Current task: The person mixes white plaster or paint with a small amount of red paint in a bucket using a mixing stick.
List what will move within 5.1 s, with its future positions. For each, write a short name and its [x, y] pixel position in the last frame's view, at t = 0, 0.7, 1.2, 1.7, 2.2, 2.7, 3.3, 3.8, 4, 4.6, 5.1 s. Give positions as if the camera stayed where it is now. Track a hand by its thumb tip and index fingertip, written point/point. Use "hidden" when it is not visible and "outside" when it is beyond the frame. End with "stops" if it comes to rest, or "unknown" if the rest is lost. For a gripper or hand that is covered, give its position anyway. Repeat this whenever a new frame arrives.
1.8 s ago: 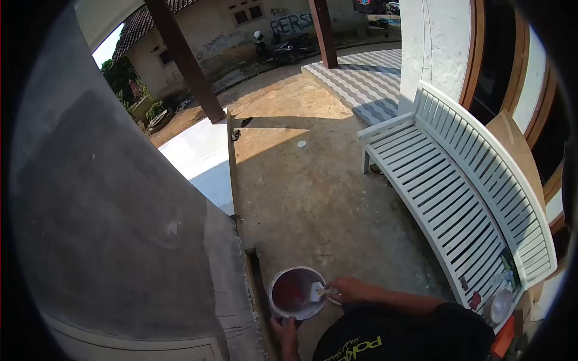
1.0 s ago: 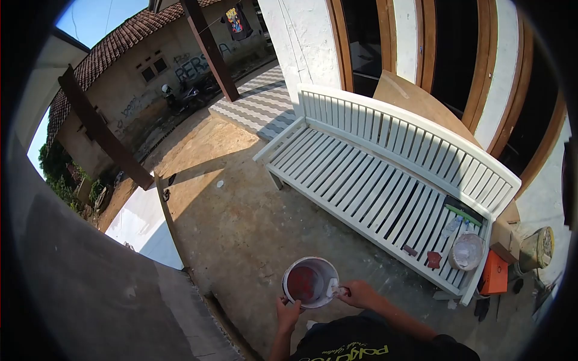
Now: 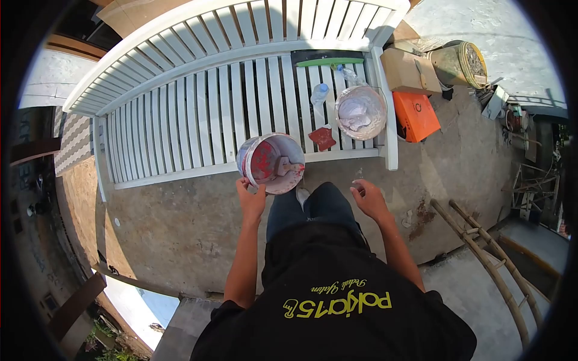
white bucket with red-stained bottom: [271, 163] [308, 133] stops
paint-covered brush: [289, 167] [321, 138] [325, 135] stops
plastic bag of white paste: [356, 113] [356, 113] [356, 113] [350, 107] [358, 104] [365, 111] [366, 116] [357, 122] [354, 121] [346, 122] [340, 124]
left hand: [263, 185]/[251, 178] [297, 146]/[286, 144] [299, 142]/[291, 141] [295, 138]/[285, 139] [357, 119]/[357, 110] [368, 124]/[370, 118] [374, 126]/[377, 115] [365, 130]/[367, 122] [357, 129]/[357, 120] [333, 135]/[330, 136] [344, 144]/[333, 129]
right hand: [353, 190]/[355, 183] [389, 153]/[389, 151] [369, 116]/[371, 115] [358, 107]/[359, 106] [367, 112]/[366, 108] [376, 127]/[375, 121] [375, 128]/[377, 122] [365, 132]/[370, 125] [363, 132]/[369, 127] [353, 126]/[363, 125] [347, 124]/[358, 126]

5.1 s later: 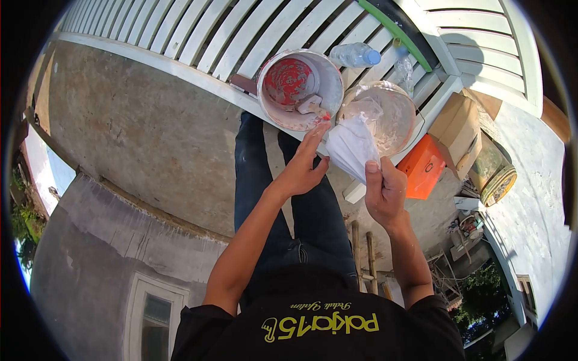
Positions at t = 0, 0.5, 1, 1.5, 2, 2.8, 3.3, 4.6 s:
plastic bag of white paste: [352, 147] [346, 154] [333, 150] [324, 143] [326, 139] [326, 134] stops
left hand: [327, 159]/[331, 126] [335, 163]/[344, 145] [332, 167]/[337, 158] [331, 169]/[334, 164] [337, 172]/[339, 167] [340, 174]/[343, 167] [343, 175]/[345, 169] [347, 178]/[351, 169]
right hand: [364, 162]/[373, 179] [358, 164]/[366, 180] [345, 146]/[356, 161] [331, 120]/[344, 136] [332, 104]/[345, 120] [332, 99]/[346, 111] [331, 98]/[343, 110] [332, 95]/[342, 104]

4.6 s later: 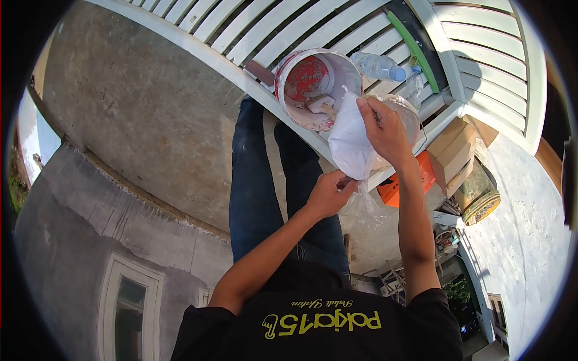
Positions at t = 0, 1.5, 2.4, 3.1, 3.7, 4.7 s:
plastic bag of white paste: [350, 139] [349, 131] [352, 129] [350, 126] [350, 125] [350, 121]
left hand: [354, 184]/[358, 175] [358, 175]/[362, 166] [360, 176]/[362, 167] [360, 172]/[363, 163] [360, 171]/[364, 164] [358, 167]/[362, 159]
right hand: [361, 103]/[366, 113] [366, 101]/[367, 105] [366, 97]/[370, 107] [364, 95]/[368, 106] [365, 95]/[367, 105] [368, 87]/[371, 101]

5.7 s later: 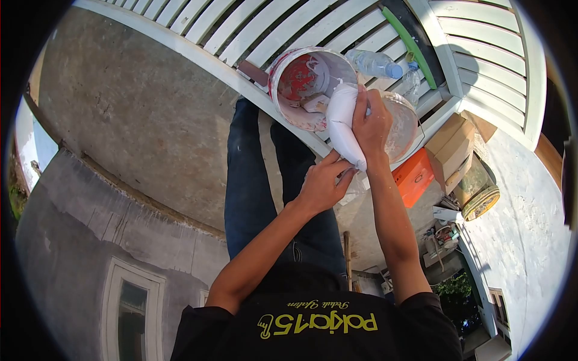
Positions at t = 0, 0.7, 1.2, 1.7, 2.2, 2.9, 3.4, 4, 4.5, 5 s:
plastic bag of white paste: [342, 125] [341, 115] [340, 112] [340, 118] [347, 137] [358, 145] [370, 156] [415, 155] [385, 121] [379, 117]
right hand: [360, 90]/[362, 102] [360, 81]/[363, 94] [361, 78]/[364, 92] [360, 89]/[364, 103] [363, 120]/[367, 122] [378, 138]/[385, 146] [385, 173]/[397, 172] [422, 182]/[429, 186] [394, 129]/[401, 132] [394, 107]/[398, 112]

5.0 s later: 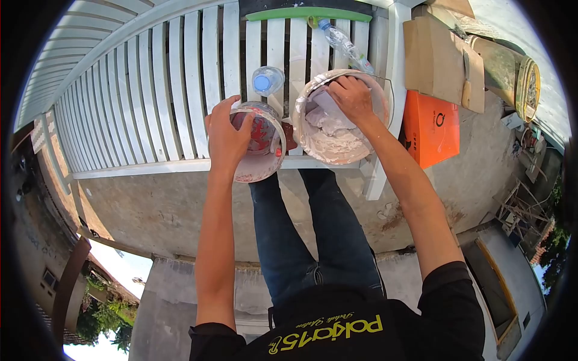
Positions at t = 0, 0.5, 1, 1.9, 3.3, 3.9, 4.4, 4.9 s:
clear water bottle with blue neck: [267, 80] [267, 81] [260, 70] [172, 178] [243, 215] [247, 207] [241, 198] [240, 196]
small blue bottle cap: [262, 83] [262, 82] [256, 66] [129, 216] [246, 197] [247, 180] [291, 157] [302, 161]
left hand: [251, 117]/[237, 97] [276, 96]/[266, 63] [274, 81]/[257, 55] [182, 186]/[148, 158] [252, 222]/[252, 200] [258, 208]/[258, 189] [252, 193]/[251, 182] [251, 191]/[250, 181]
right hand: [326, 89]/[334, 89] [329, 98]/[335, 89] [325, 109]/[322, 99] [331, 91]/[339, 83] [250, 211]/[247, 196] [255, 185]/[239, 172] [293, 162]/[289, 147] [304, 166]/[302, 150]

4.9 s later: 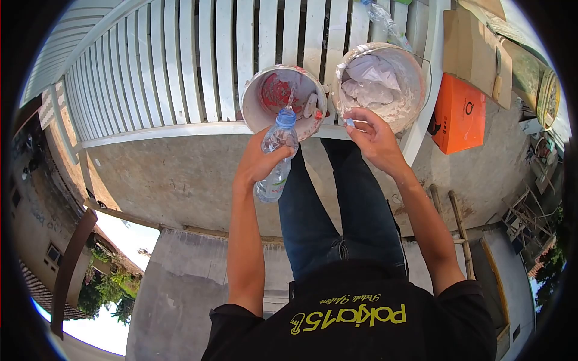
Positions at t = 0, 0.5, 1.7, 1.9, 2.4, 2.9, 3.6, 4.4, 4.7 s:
clear water bottle with blue neck: [275, 157] [271, 161] [276, 163] [280, 164] [273, 168] [268, 162] [272, 171] stops
small blue bottle cap: [350, 123] [344, 127] [340, 130] [340, 131] [338, 131] [338, 131] [337, 130] [331, 130] [330, 130]
left hand: [290, 150]/[288, 141] [283, 154]/[282, 145] [290, 157]/[288, 147] [293, 159]/[292, 146] [285, 160]/[284, 150] [281, 154]/[279, 145] [284, 164]/[283, 154] stops
right hand: [349, 129]/[347, 114] [344, 134]/[342, 119] [340, 136]/[337, 121] [340, 136]/[336, 122] [338, 137]/[334, 122] [338, 137]/[335, 122] [335, 137]/[335, 120] [330, 138]/[331, 123] [329, 138]/[329, 123]

